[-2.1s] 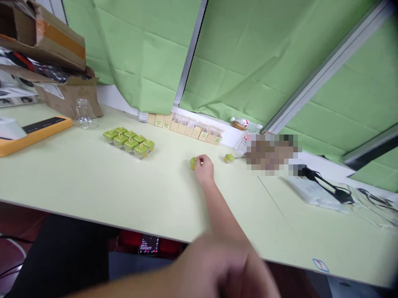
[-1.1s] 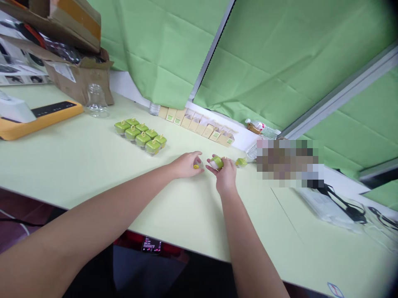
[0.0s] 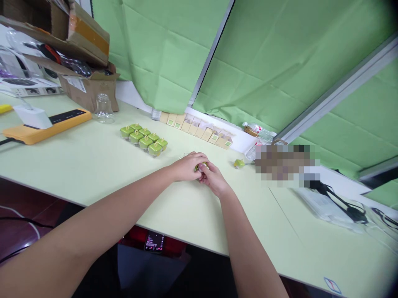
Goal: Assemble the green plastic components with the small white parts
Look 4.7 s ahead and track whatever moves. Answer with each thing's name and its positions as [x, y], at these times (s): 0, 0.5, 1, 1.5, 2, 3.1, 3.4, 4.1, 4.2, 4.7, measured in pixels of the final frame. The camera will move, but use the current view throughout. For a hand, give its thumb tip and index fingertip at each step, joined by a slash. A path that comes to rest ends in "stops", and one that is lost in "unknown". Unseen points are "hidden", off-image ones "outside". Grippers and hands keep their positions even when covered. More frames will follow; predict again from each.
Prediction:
green plastic lid: [198, 167] [199, 167] [201, 166] [195, 161] [196, 164] [200, 162] [204, 158] [203, 162] stops
small white part: [201, 167] [204, 171] [211, 170] [210, 168] [209, 170] [208, 172] [208, 172] [208, 172] [208, 172] hidden
left hand: [199, 171]/[212, 166] [201, 173]/[213, 167] [200, 171]/[210, 164] [192, 167]/[200, 160] [195, 169]/[202, 165] [205, 151]/[204, 157] [206, 157]/[206, 159] [207, 165]/[205, 163] [207, 167]/[205, 165] [206, 169]/[205, 167]
right hand: [200, 164]/[199, 165] [202, 166]/[201, 168] [210, 165]/[208, 169] [205, 170]/[210, 165] [204, 172]/[207, 166] [206, 161]/[206, 161] [210, 160]/[210, 159] [208, 162]/[207, 163] [207, 163]/[206, 164] [206, 166]/[206, 167]

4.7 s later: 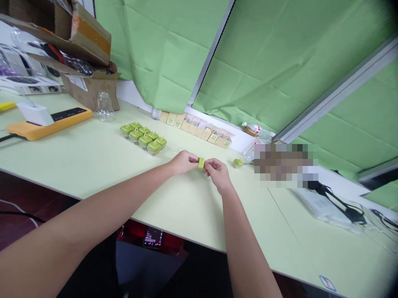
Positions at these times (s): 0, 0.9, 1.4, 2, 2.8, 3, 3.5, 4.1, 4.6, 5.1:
green plastic lid: [201, 163] [205, 164] [207, 165] [213, 164] [199, 175] [199, 175] [199, 175] [199, 175] [201, 174] [200, 171]
thin metal pin: hidden hidden hidden [202, 164] hidden hidden [198, 166] [200, 162] [217, 158] [204, 163]
left hand: [204, 167]/[204, 165] [200, 166]/[200, 165] [199, 166]/[197, 165] [202, 166]/[198, 165] [198, 166]/[196, 166] [197, 165]/[197, 164] [196, 166]/[197, 165] [200, 165]/[200, 162] [203, 183]/[204, 168] [202, 180]/[201, 173]

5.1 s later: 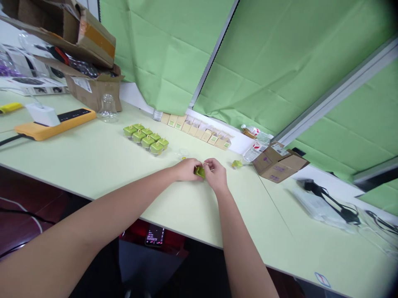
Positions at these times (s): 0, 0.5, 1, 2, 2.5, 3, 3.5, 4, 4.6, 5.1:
green plastic lid: [201, 171] [198, 167] [198, 168] [198, 169] [197, 169] [202, 164] [206, 161] [205, 161] [204, 162] [201, 164]
left hand: [202, 180]/[201, 173] [201, 178]/[205, 168] [201, 179]/[205, 168] [200, 180]/[206, 171] [199, 179]/[205, 172] [203, 173]/[203, 159] [206, 162]/[206, 158] [202, 161]/[204, 160] [199, 164]/[201, 163] [197, 164]/[196, 165]
right hand: [205, 164]/[204, 164] [203, 170]/[198, 169] [202, 172]/[199, 170] [203, 174]/[198, 173] [202, 174]/[198, 174] [202, 168]/[200, 168] [206, 161]/[205, 160] [206, 160]/[205, 160] [204, 162]/[204, 162] [202, 161]/[200, 163]

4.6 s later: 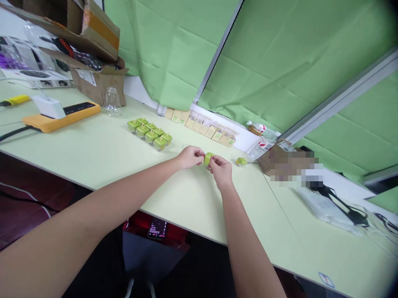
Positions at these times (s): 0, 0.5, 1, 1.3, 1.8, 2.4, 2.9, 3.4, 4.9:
left hand: [203, 161]/[205, 159] [201, 160]/[200, 161] [202, 159]/[202, 159] [202, 159]/[200, 158] [203, 158]/[202, 159] [209, 159]/[209, 158] [205, 157]/[204, 158] [202, 151]/[200, 153] [198, 154]/[198, 155]

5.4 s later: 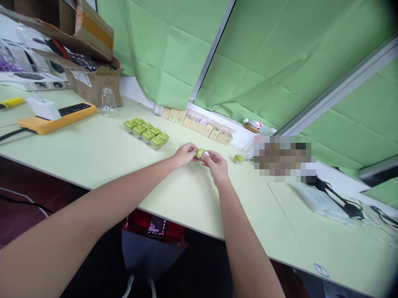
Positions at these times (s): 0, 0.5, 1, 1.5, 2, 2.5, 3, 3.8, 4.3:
small white part: [205, 155] [205, 154] [205, 155] [204, 155] [204, 154] [204, 155] [205, 154] [202, 150] [199, 167]
left hand: [199, 151]/[197, 151] [205, 151]/[203, 151] [204, 152]/[202, 151] [204, 153]/[203, 153] [203, 151]/[202, 151] [204, 152]/[202, 153] [203, 152]/[202, 152] [200, 148]/[199, 148] [206, 164]/[201, 158]
right hand: [204, 155]/[205, 152] [204, 154]/[207, 152] [203, 154]/[207, 154] [202, 155]/[205, 156] [202, 154]/[205, 154] [201, 155]/[204, 155] [202, 154]/[207, 153] [208, 155]/[212, 156] [204, 155]/[202, 158]

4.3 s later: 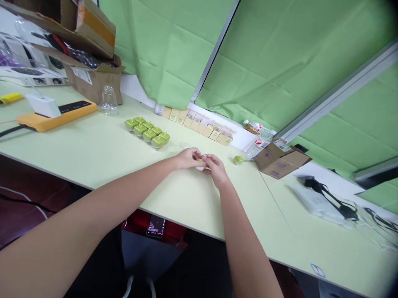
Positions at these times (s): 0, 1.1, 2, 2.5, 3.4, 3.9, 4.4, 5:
green plastic lid: [200, 161] [207, 158] [201, 161] [201, 162] [171, 141] stops
small clear plastic cup: hidden [187, 149] [200, 167] [200, 167] [171, 146] stops
green plastic lid: [238, 159] [238, 159] [238, 159] [238, 159] [238, 159] [219, 159] [195, 159] [214, 162]
small clear plastic cup: [237, 163] [237, 163] [237, 163] [237, 163] [237, 163] hidden hidden [194, 157]
left hand: [206, 165]/[202, 158] [190, 154]/[192, 144] [199, 171]/[204, 161] [197, 160]/[202, 151] [195, 165]/[197, 164] [194, 162]/[199, 163] [199, 167]/[201, 148] [200, 165]/[199, 155]
right hand: [205, 156]/[203, 158] [212, 153]/[211, 155] [204, 157]/[200, 156] [205, 156]/[203, 157] [175, 139]/[170, 140] [237, 152]/[237, 149] [201, 156]/[197, 154] [214, 158]/[214, 157]

